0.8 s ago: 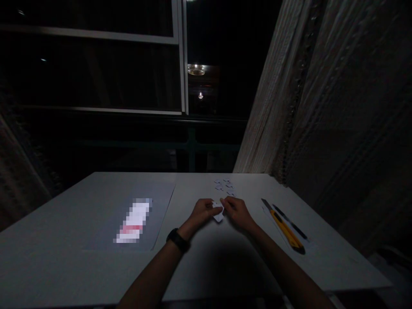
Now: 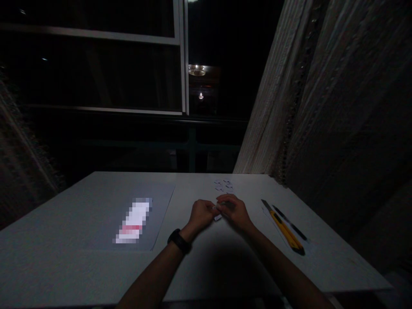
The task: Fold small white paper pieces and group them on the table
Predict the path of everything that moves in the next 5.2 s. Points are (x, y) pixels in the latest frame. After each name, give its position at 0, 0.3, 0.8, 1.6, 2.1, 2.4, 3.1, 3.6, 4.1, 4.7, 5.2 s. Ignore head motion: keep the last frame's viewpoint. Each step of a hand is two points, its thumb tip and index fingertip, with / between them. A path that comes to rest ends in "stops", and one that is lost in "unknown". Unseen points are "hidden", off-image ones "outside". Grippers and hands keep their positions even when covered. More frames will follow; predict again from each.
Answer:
small white folded paper piece: (218, 215) hidden hidden hidden hidden hidden (216, 212) (217, 216) (212, 205) stops
left hand: (219, 210)/(217, 215) (217, 209)/(217, 213) (216, 208)/(218, 208) (218, 208)/(218, 211) (218, 209)/(220, 208) (221, 211)/(223, 210) (221, 208)/(217, 212) (223, 212)/(211, 216) (212, 200)/(209, 207) (212, 199)/(211, 199) (214, 202)/(211, 204)

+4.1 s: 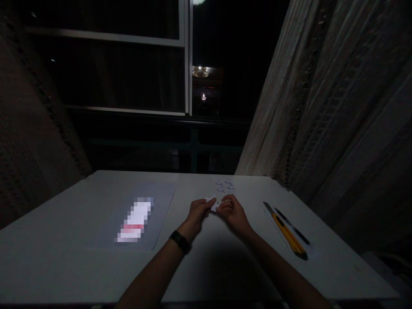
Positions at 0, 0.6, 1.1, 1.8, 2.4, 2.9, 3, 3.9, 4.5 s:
left hand: (215, 200)/(211, 207) (215, 200)/(213, 200) (217, 203)/(213, 204) (219, 204)/(216, 203) (221, 211)/(219, 201) (223, 208)/(219, 204) (222, 206)/(219, 204) (225, 206)/(220, 204) (226, 208)/(221, 205)
right hand: (218, 209)/(223, 202) (219, 211)/(216, 205) (221, 210)/(215, 210) (222, 206)/(220, 205) (223, 205)/(222, 205) (222, 205)/(221, 207) (222, 205)/(222, 206) (224, 203)/(225, 205) (224, 201)/(225, 206)

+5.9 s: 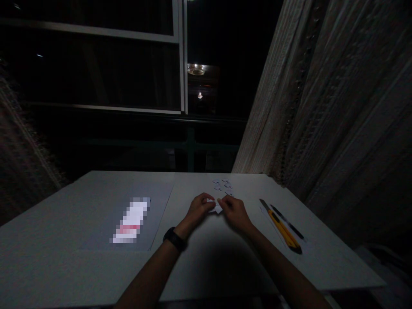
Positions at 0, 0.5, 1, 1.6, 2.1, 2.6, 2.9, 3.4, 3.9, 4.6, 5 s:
small white folded paper piece: (216, 207) (213, 220) (216, 216) (212, 212) (213, 210) (212, 209) (212, 208) (211, 208) (213, 210) (213, 202) (213, 202)
left hand: (216, 204)/(215, 200) (217, 216)/(213, 216) (220, 211)/(217, 214) (215, 205)/(211, 208) (217, 203)/(211, 203) (212, 198)/(209, 207) (213, 197)/(208, 206) (213, 197)/(212, 205) (215, 199)/(212, 209) (215, 198)/(214, 204) (216, 199)/(213, 205)
right hand: (220, 201)/(221, 207) (214, 208)/(215, 213) (216, 203)/(217, 208) (216, 206)/(218, 206) (215, 208)/(218, 209) (212, 209)/(214, 214) (212, 207)/(214, 214) (212, 207)/(213, 211) (216, 205)/(221, 199) (217, 202)/(217, 196) (218, 203)/(220, 198)

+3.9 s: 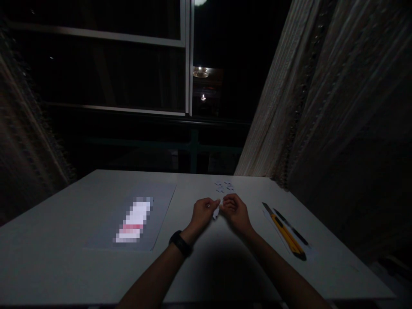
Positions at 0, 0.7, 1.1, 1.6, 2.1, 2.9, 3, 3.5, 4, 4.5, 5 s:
left hand: (219, 201)/(216, 210) (219, 199)/(218, 206) (220, 200)/(217, 207) (219, 201)/(217, 208) (218, 203)/(219, 211) (220, 211)/(218, 207) (219, 212)/(218, 208) (217, 210)/(217, 205) (217, 203)/(217, 204) (219, 206)/(218, 205) (218, 203)/(217, 200)
right hand: (220, 207)/(225, 201) (222, 204)/(221, 198) (222, 205)/(225, 199) (223, 205)/(223, 207) (223, 207)/(220, 207) (220, 208)/(219, 208) (220, 207)/(218, 208) (223, 208)/(218, 207) (223, 207)/(218, 207) (225, 210)/(217, 210) (221, 202)/(222, 215)

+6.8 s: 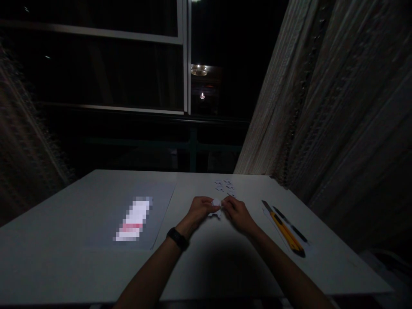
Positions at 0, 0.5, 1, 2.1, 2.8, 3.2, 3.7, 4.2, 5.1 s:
right hand: (225, 203)/(223, 208) (225, 203)/(222, 207) (224, 201)/(225, 206) (224, 203)/(224, 208) (219, 205)/(221, 210) (220, 205)/(221, 211) (226, 200)/(227, 206) (221, 205)/(224, 199) (225, 203)/(228, 200)

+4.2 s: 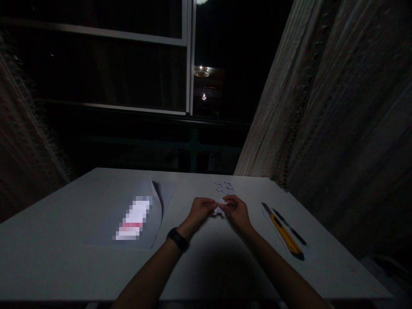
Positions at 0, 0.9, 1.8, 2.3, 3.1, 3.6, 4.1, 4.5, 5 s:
left hand: (220, 204)/(218, 206) (220, 208)/(219, 212) (220, 206)/(218, 208) (220, 204)/(218, 205) (221, 207)/(221, 207) (222, 207)/(220, 208) (224, 211)/(219, 202) (223, 214)/(220, 202) (219, 203)/(218, 205)
right hand: (220, 205)/(224, 200) (224, 203)/(228, 201) (224, 201)/(225, 207) (224, 201)/(224, 207) (223, 204)/(223, 207) (224, 204)/(224, 207) (225, 203)/(224, 206) (220, 205)/(222, 211) (222, 202)/(223, 206)

